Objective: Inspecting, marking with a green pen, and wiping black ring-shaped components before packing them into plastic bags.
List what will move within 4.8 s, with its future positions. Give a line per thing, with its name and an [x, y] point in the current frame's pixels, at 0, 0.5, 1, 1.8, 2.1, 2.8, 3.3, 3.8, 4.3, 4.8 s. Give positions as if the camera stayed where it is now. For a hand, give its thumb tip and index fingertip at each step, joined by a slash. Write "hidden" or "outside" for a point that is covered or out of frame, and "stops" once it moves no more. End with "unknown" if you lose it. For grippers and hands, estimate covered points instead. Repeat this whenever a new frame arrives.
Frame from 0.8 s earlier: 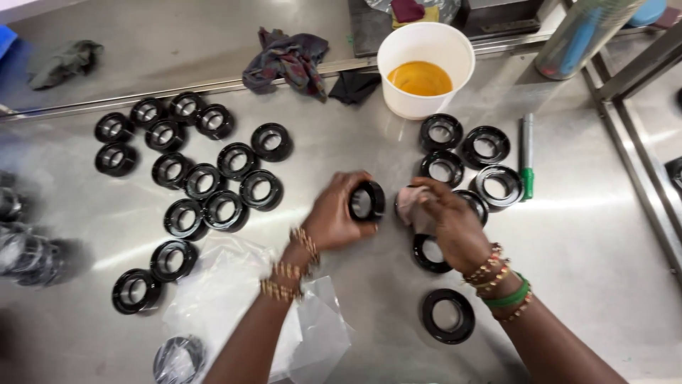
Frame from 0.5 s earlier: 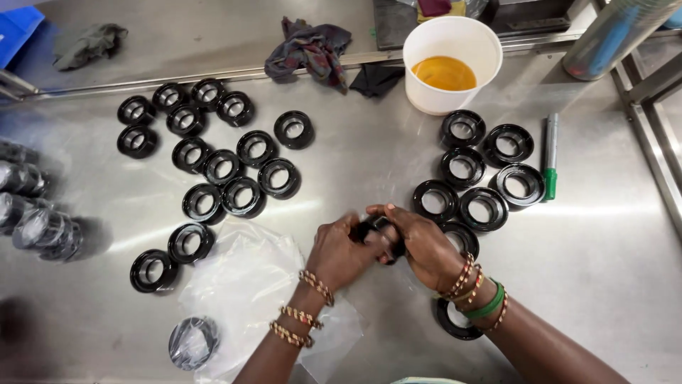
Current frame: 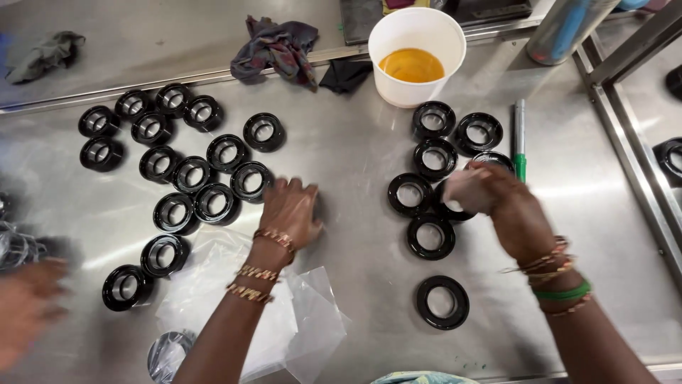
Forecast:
small pink cloth: [467, 190] [416, 201] [374, 231] [421, 189] [429, 192] [549, 203] [499, 219] [402, 225] [381, 218] [524, 212]
black ring: [298, 230] [243, 225] [243, 225] [230, 223] [203, 231] [179, 224] stops
black ring: [410, 193] [378, 206] [373, 229] [259, 174] [222, 173] [182, 161] stops
black ring: [453, 201] [453, 201] [453, 201] [453, 201] [453, 201] [453, 201] [447, 206] [401, 220] [384, 233] [214, 175]
black ring: [263, 131] [263, 131] [263, 131] [242, 137] [208, 125] [233, 112] stops
black ring: [227, 153] [227, 153] [227, 153] [227, 153] [166, 158] [133, 168] stops
black ring: [252, 181] [252, 181] [252, 181] [252, 181] [182, 189] [155, 192] stops
black ring: [216, 203] [216, 203] [216, 203] [216, 203] [159, 227] [138, 241] stops
black ring: [175, 212] [175, 212] [175, 212] [175, 212] [106, 241] [97, 250] stops
left hand: [337, 233]/[329, 185] [386, 232]/[379, 186] [394, 251]/[368, 196] [301, 180]/[282, 137] [273, 174]/[248, 138] [272, 158]/[237, 141] [462, 228]/[423, 182] [402, 257]/[378, 235] [388, 229]/[384, 208] [338, 173]/[310, 145]
right hand: [481, 176]/[460, 167] [435, 191]/[420, 177] [385, 197]/[364, 204] [438, 168]/[418, 163] [444, 173]/[425, 169] [574, 192]/[560, 175] [510, 214]/[497, 197] [414, 192]/[387, 197] [404, 214]/[383, 201] [541, 200]/[525, 189]

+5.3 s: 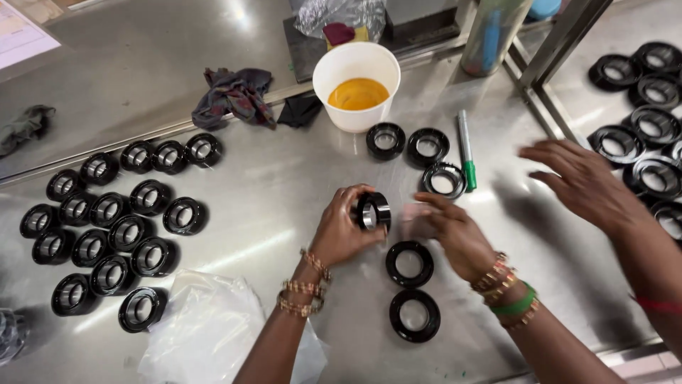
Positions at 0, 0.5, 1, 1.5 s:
small pink cloth: [419, 221] [360, 244] [445, 217] [430, 215]
black ring: [373, 212] [370, 239] [215, 211] [215, 211]
black ring: [385, 140] [385, 140] [385, 140] [359, 208]
left hand: [385, 229]/[371, 194] [388, 260]/[363, 213] [356, 181]/[358, 146] [363, 234]/[353, 186]
right hand: [434, 213]/[420, 198] [383, 216]/[363, 225] [465, 201]/[444, 193] [439, 209]/[427, 197]

